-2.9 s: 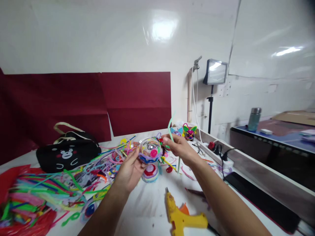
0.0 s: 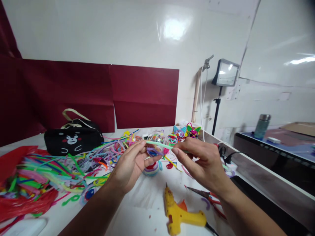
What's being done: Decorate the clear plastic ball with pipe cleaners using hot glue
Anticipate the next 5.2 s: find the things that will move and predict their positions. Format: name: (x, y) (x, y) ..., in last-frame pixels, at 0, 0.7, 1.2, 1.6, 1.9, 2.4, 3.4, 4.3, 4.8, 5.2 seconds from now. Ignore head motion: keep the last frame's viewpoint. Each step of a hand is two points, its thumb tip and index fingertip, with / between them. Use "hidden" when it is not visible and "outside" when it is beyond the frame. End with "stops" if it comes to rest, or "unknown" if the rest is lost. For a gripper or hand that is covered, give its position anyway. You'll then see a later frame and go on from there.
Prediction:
clear plastic ball with decorations: (157, 144) (159, 143) (159, 161) (162, 161) (163, 159) (163, 157) (160, 158) stops
light green pipe cleaner: (169, 147) (165, 154) (162, 170) (163, 172) (164, 171) (165, 169) (164, 168) (164, 164) (163, 164) (161, 164)
left hand: (147, 141)/(150, 144) (149, 143)/(152, 144) (154, 158)/(158, 161) (158, 158)/(159, 162) (157, 157)/(159, 159) (159, 156)/(159, 159) (153, 155)/(158, 157) (153, 157)/(154, 157) stops
right hand: (176, 150)/(174, 156) (172, 158)/(171, 164) (168, 172)/(172, 179) (168, 174)/(173, 180) (169, 174)/(174, 178) (168, 173)/(170, 175) (170, 170)/(173, 177) (171, 167)/(175, 174) (170, 168)/(165, 167) (169, 169)/(161, 167)

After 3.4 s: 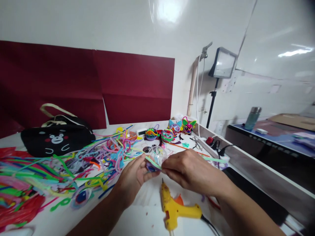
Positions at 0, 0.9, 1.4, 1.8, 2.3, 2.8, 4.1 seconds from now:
light green pipe cleaner: (159, 168) (160, 163) (158, 164) (157, 164) (157, 161) (158, 159) (158, 157)
left hand: (148, 155)/(153, 156) (148, 156)/(149, 157) (149, 156)/(149, 158) stops
right hand: (167, 171)/(170, 177) (167, 167)/(172, 174) (166, 169)/(162, 167) (165, 170)/(157, 167) (168, 166)/(161, 167) (170, 162)/(164, 165) (170, 160)/(165, 164)

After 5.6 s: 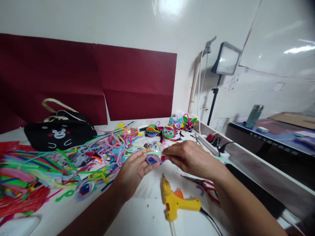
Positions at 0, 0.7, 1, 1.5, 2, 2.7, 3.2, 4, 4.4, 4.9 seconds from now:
light green pipe cleaner: (158, 154) (153, 155) stops
right hand: (170, 157)/(164, 159) (167, 160)/(157, 161) (168, 160)/(156, 160) (169, 159)/(155, 159) (170, 159)/(157, 159) (169, 160)/(159, 161) (168, 158)/(154, 159) stops

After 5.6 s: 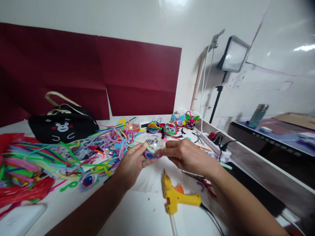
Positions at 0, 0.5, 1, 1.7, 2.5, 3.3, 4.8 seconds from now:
left hand: (148, 144)/(150, 144) (147, 144)/(150, 143) (148, 144)/(148, 145) (149, 146)/(151, 145) (152, 145)/(154, 148) (153, 146)/(153, 150) (152, 145)/(150, 149)
right hand: (167, 155)/(156, 156) (161, 149)/(159, 150) (160, 150)/(165, 149) (163, 151)/(166, 152) (157, 150)/(167, 154) (158, 149)/(167, 156) (158, 152)/(162, 156)

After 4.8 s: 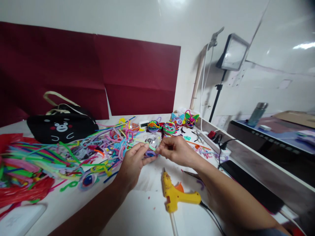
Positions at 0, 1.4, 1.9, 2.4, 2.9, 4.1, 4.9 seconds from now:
clear plastic ball with decorations: (153, 144) (119, 123) (119, 125) (129, 125) (138, 129) (145, 135) (146, 136)
light green pipe cleaner: (154, 149) (143, 135) (132, 133) (136, 137) (142, 141) (145, 143) (146, 144)
yellow hot glue gun: (172, 192) (170, 193) (176, 194) (168, 167) (169, 166) (169, 164) (173, 165)
left hand: (151, 144)/(150, 149) (110, 125)/(109, 129) (115, 126)/(112, 131) (125, 128)/(123, 133) (135, 133)/(133, 138) (142, 138)/(139, 143) (143, 140)/(143, 146)
right hand: (158, 151)/(161, 155) (181, 202)/(177, 193) (186, 216)/(179, 197) (171, 188)/(161, 163) (171, 185)/(164, 163) (171, 177)/(166, 160) (173, 184)/(168, 166)

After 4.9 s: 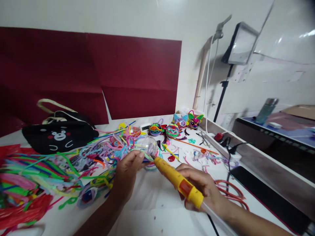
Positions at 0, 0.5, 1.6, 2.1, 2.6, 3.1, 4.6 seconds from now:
clear plastic ball with decorations: (149, 148) (153, 148) (154, 148) (154, 148) (154, 148) (155, 149) (156, 150)
left hand: (145, 153)/(145, 160) (148, 158)/(149, 166) (149, 159)/(150, 167) stops

